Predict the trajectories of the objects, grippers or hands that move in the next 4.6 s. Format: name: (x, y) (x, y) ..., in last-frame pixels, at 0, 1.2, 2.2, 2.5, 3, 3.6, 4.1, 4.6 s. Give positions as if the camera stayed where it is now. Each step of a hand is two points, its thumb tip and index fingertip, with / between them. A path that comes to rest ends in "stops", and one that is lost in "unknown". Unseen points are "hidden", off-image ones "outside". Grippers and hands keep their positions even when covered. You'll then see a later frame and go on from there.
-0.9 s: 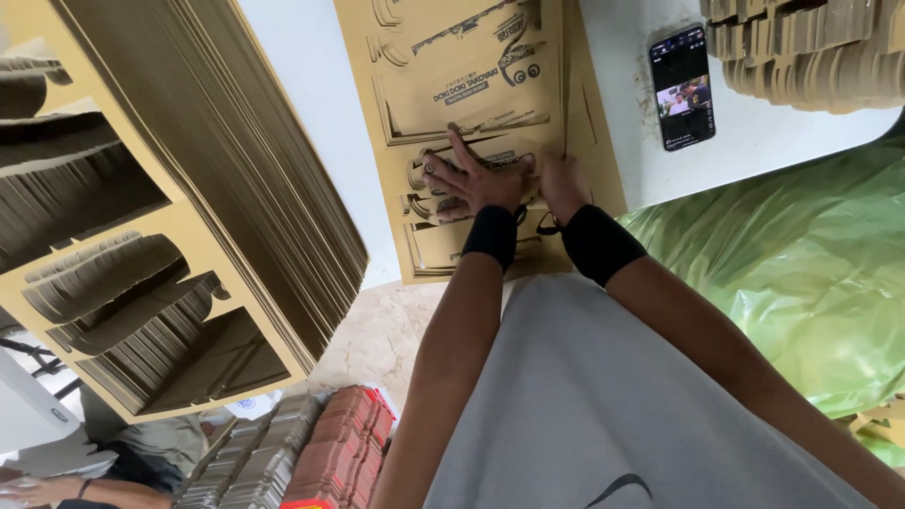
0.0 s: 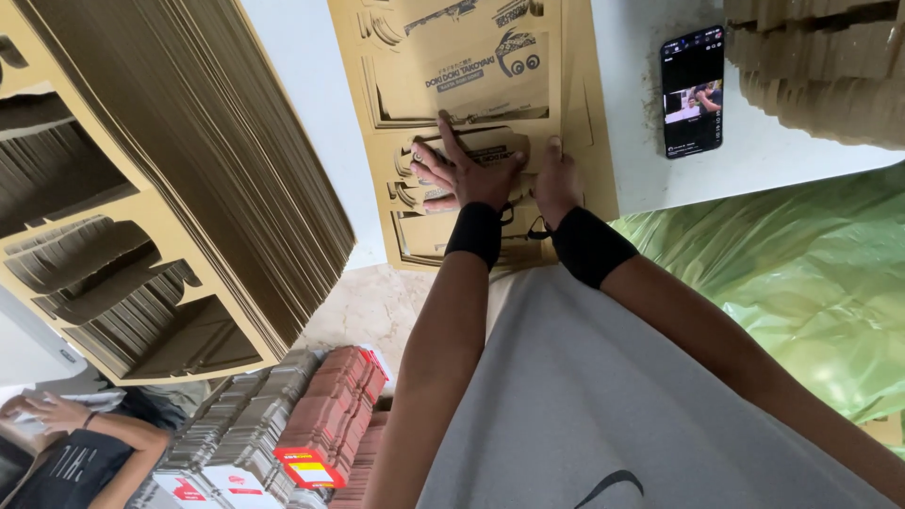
bunch of brown cardboard offcut frames: (470, 126) (454, 121) (439, 115) (431, 115) (416, 111) (434, 99) (522, 155) (558, 220)
left hand: (525, 154)/(437, 122) (480, 174)/(421, 144) (406, 146)/(382, 123) (375, 128)/(369, 119) (355, 140)/(333, 110) (338, 132)/(304, 88) (388, 208)/(371, 185) (439, 317)/(439, 308)
right hand: (555, 138)/(539, 159) (553, 123)/(540, 152) (508, 146)/(490, 178) (505, 153)/(488, 179) (537, 133)/(517, 154) (602, 98)/(578, 140) (734, 152)/(676, 141) (796, 169)/(726, 140)

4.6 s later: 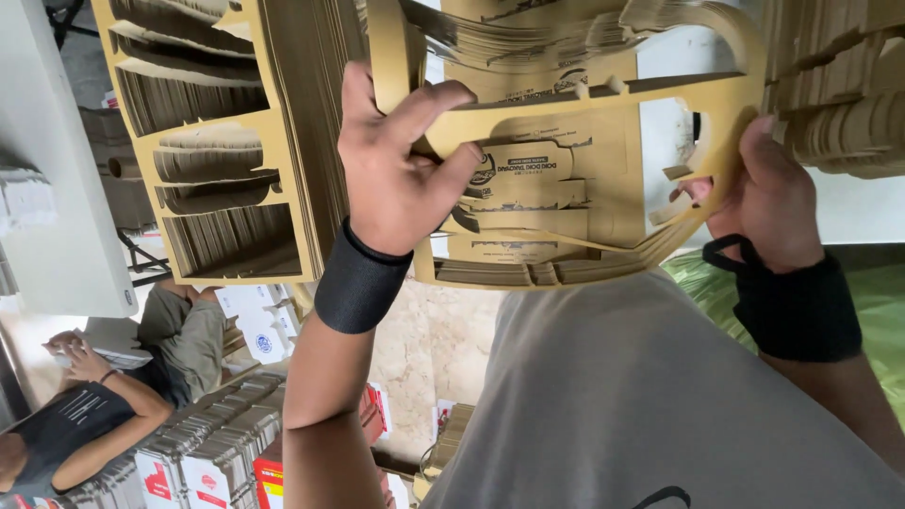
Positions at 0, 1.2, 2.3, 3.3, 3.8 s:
bunch of brown cardboard offcut frames: (566, 109) (439, 214) (492, 132) (538, 121) (556, 100)
left hand: (465, 137)/(467, 106) (504, 286)/(514, 324) (452, 154)/(435, 127) (466, 154)/(432, 138) (464, 141)/(443, 112)
right hand: (760, 110)/(713, 104) (536, 333)/(542, 322) (664, 111)/(719, 32) (644, 127)/(661, 80) (669, 90)/(682, 65)

